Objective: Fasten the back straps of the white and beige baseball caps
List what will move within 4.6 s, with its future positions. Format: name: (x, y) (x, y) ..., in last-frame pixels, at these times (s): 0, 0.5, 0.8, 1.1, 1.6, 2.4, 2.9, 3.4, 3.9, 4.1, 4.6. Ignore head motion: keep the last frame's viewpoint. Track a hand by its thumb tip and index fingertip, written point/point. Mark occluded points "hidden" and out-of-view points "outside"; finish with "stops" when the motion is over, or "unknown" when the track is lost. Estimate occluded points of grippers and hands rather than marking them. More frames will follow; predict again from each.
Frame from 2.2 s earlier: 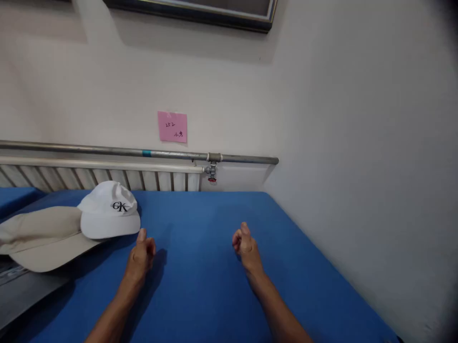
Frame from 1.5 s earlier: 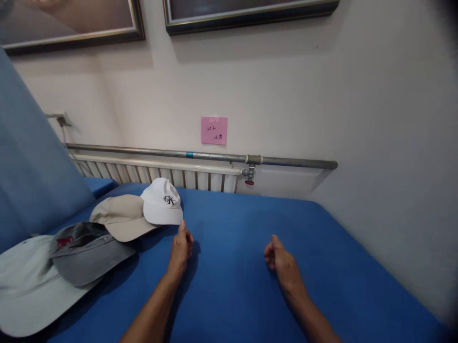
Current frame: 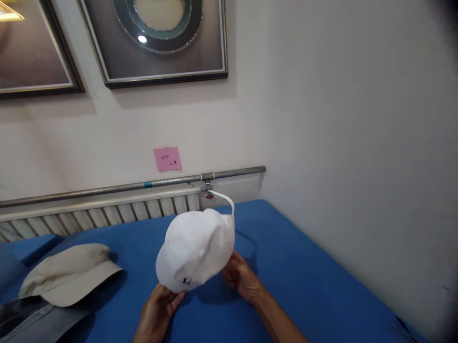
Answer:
white baseball cap with CK logo: (196, 249) outside outside outside outside outside outside (195, 338) (178, 335) (179, 337) (182, 341)
left hand: (173, 286)/(170, 279) (183, 292)/(181, 290) (176, 277)/(184, 281) (182, 303)/(185, 279) (168, 286)/(165, 266) outside outside (165, 339)/(170, 334) (159, 311)/(160, 317) (164, 317)/(164, 323) (175, 328)/(175, 334)
right hand: (226, 258)/(221, 253) (224, 325)/(219, 312) (223, 319)/(219, 295) (230, 316)/(223, 296) (229, 324)/(217, 300) (232, 322)/(225, 307) (237, 323)/(229, 313) (235, 299)/(231, 294) outside outside outside

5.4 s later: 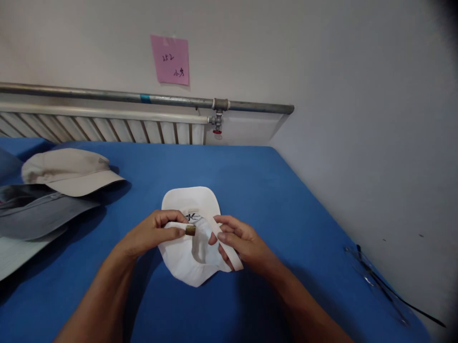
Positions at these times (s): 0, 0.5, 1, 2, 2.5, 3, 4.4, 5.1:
white baseball cap with CK logo: (193, 236) (194, 237) (195, 236) (197, 237) (202, 239) (206, 246) stops
left hand: (186, 232)/(189, 232) (186, 236)/(191, 235) (194, 236)/(194, 238) (198, 232)/(198, 234) (197, 232)/(195, 231) (199, 235)/(198, 235) stops
right hand: (216, 234)/(211, 220) (214, 232)/(212, 238) (211, 231)/(213, 237) (209, 230)/(209, 246) (205, 239)/(203, 251) (205, 247)/(206, 258) (208, 249)/(208, 259) (207, 245)/(209, 252)

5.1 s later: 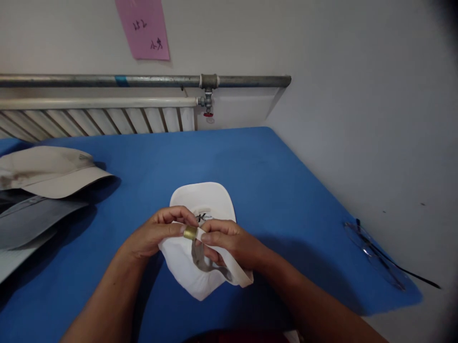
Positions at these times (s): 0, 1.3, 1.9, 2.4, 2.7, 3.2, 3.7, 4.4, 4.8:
left hand: (190, 228)/(194, 225) (195, 226)/(195, 226) (195, 238)/(198, 226) (197, 237)/(205, 224) (199, 237)/(207, 222) (200, 237)/(204, 228) (201, 237)/(204, 227) (202, 241)/(205, 231) (205, 245)/(210, 230)
right hand: (201, 237)/(203, 244) (201, 236)/(205, 242) (202, 235)/(206, 241) (203, 233)/(205, 240) (203, 232)/(207, 241) (204, 236)/(207, 245) (211, 239)/(213, 243) (214, 243)/(213, 247) (210, 240)/(213, 243)

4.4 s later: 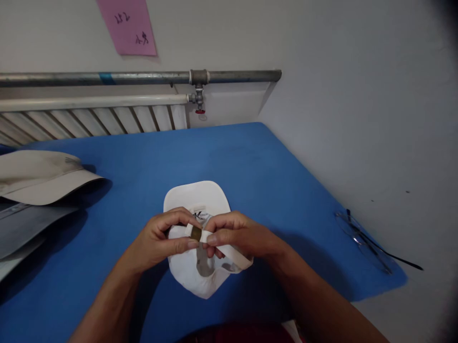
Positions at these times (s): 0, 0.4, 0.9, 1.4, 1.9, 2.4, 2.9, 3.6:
left hand: (196, 241)/(198, 230) (198, 244)/(203, 229) (198, 245)/(201, 230) (197, 245)/(202, 231) (194, 251)/(201, 229) (171, 225)/(181, 234) (178, 239)/(181, 238) (201, 255)/(197, 255)
right hand: (207, 242)/(207, 246) (203, 238)/(207, 242) (207, 240)/(208, 244) (212, 240)/(211, 246) (213, 239)/(211, 241) (213, 249)/(209, 236) (199, 254)/(192, 242) (204, 251)/(205, 254)

